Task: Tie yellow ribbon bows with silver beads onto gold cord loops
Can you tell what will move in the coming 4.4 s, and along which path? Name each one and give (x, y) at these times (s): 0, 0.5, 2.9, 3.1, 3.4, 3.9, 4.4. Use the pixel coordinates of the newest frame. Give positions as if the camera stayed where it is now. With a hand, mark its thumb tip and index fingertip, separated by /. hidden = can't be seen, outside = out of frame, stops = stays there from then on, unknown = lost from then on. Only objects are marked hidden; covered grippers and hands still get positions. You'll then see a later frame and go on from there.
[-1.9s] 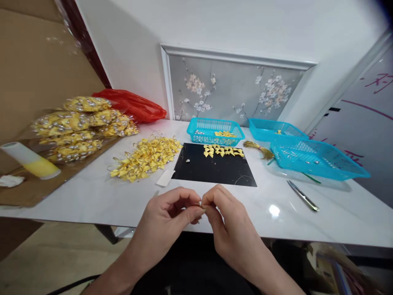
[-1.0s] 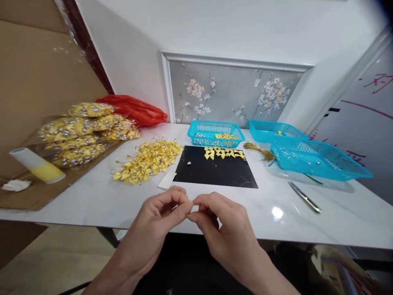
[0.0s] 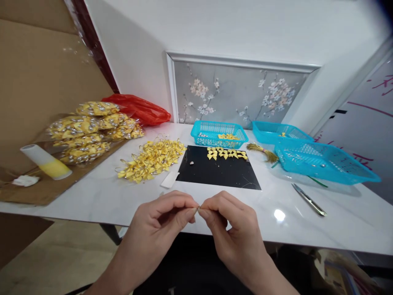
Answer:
gold cord: (198, 208) (197, 208) hidden hidden (272, 182) (221, 178) (222, 182)
sewing needle: hidden hidden hidden hidden hidden (220, 177) (224, 191)
left hand: (194, 209)/(199, 217) (192, 205)/(194, 219) (254, 177)/(256, 170) (255, 174)/(255, 168) (246, 168)/(246, 171) (230, 190)/(227, 196) (229, 197)/(226, 205)

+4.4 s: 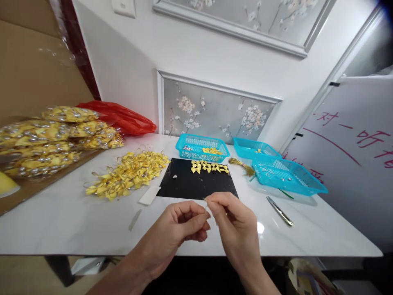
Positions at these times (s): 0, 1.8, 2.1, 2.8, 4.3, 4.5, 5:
gold cord: (205, 200) hidden hidden hidden (192, 231) stops
sewing needle: (206, 209) hidden hidden hidden hidden hidden (189, 220)
left hand: (211, 216)/(208, 224) (200, 221)/(194, 230) (196, 222)/(192, 230) (190, 221)/(186, 228) (191, 228)/(182, 231) (194, 230)/(186, 233) (196, 230)/(186, 231)

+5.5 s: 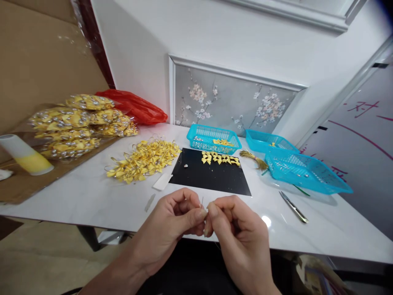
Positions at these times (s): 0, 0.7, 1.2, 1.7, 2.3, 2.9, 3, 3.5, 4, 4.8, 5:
left hand: (211, 210)/(200, 213) (211, 212)/(201, 211) (211, 213)/(201, 213) (209, 210)/(200, 212) (210, 210)/(201, 212) (211, 213)/(200, 213) (212, 212)/(200, 212) (213, 214)/(201, 214) (212, 214)/(200, 215) (197, 201)/(206, 210) (196, 200)/(203, 210)
right hand: (213, 207)/(209, 222) (211, 207)/(207, 223) (211, 206)/(208, 221) (211, 206)/(207, 221) (211, 207)/(208, 221) (212, 208)/(208, 223) (211, 208)/(208, 222) (212, 207)/(208, 221) (205, 206)/(201, 220) stops

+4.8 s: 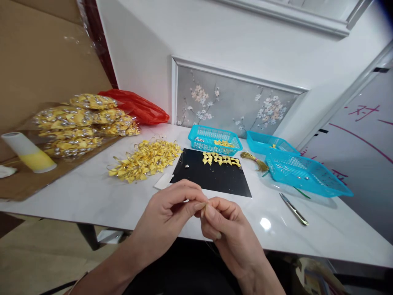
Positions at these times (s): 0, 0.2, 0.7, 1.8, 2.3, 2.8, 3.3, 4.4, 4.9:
gold cord: (204, 206) (204, 207) (203, 208) (202, 206) (203, 205) (202, 203) (198, 202) (210, 182) (216, 169)
sewing needle: hidden hidden hidden hidden (205, 198) (203, 198) hidden (221, 168) (253, 142)
left hand: (199, 201)/(208, 210) (198, 200)/(205, 210) (198, 200)/(207, 209) (198, 200)/(203, 210) (199, 200)/(207, 202) (196, 198)/(202, 202) (200, 191)/(193, 208) (195, 185)/(188, 201) (188, 182)/(182, 192)
right hand: (205, 205)/(204, 219) (207, 204)/(204, 217) (206, 204)/(205, 218) (205, 203)/(204, 219) (207, 200)/(205, 218) (205, 201)/(204, 217) (205, 204)/(202, 201) (229, 165)/(230, 169) (256, 130)/(265, 139)

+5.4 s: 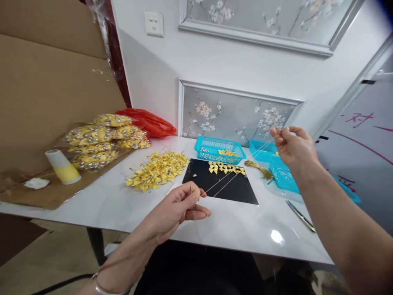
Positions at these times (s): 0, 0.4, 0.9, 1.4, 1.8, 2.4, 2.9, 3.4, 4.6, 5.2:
gold cord: (232, 173) (236, 173) (208, 198) (207, 208) (218, 220) (210, 215) (211, 216) (209, 216) (242, 195) (241, 185)
sewing needle: (242, 163) (228, 175) (208, 192) (213, 193) (214, 194) (211, 213) hidden hidden hidden hidden
left hand: (205, 192)/(196, 204) (207, 193)/(199, 203) (211, 198)/(207, 210) (201, 192)/(204, 205) (209, 204)/(204, 217) (212, 214)/(207, 224) (211, 214)/(205, 222) (210, 201)/(203, 223) (199, 198)/(197, 206) (197, 191)/(199, 197)
right hand: (280, 125)/(289, 129) (295, 121)/(291, 119) (215, 189)/(210, 197) (213, 201)/(215, 211) (215, 203)/(217, 214) (215, 207)/(216, 223) (220, 213)/(220, 231) (216, 210)/(215, 224) (291, 173)/(295, 177) (326, 163)/(333, 161)

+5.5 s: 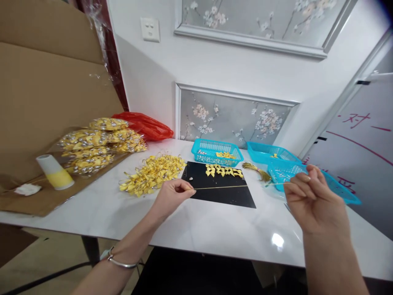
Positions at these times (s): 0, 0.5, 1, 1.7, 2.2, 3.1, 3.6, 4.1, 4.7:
gold cord: (236, 187) (237, 191) (236, 194) (254, 187) hidden hidden hidden (262, 276) (234, 265)
sewing needle: hidden hidden hidden hidden hidden hidden hidden (262, 234) (233, 224)
yellow ribbon bow: (210, 170) (210, 170) (210, 170) (210, 170) (211, 168) (224, 161) (260, 185) (221, 202) (223, 221)
left hand: (196, 191)/(191, 196) (195, 191)/(184, 192) (191, 196)/(182, 194) (188, 164)/(187, 160) (212, 165)/(211, 162) (224, 160)/(220, 160) (252, 185)/(247, 173) (221, 204)/(218, 194) (224, 219)/(223, 214)
right hand: (305, 172)/(310, 168) (297, 181)/(300, 180) (302, 184)/(311, 184) (343, 209)/(346, 208) (297, 218)/(286, 213) outside outside (263, 262)/(250, 244) (241, 225)/(235, 235)

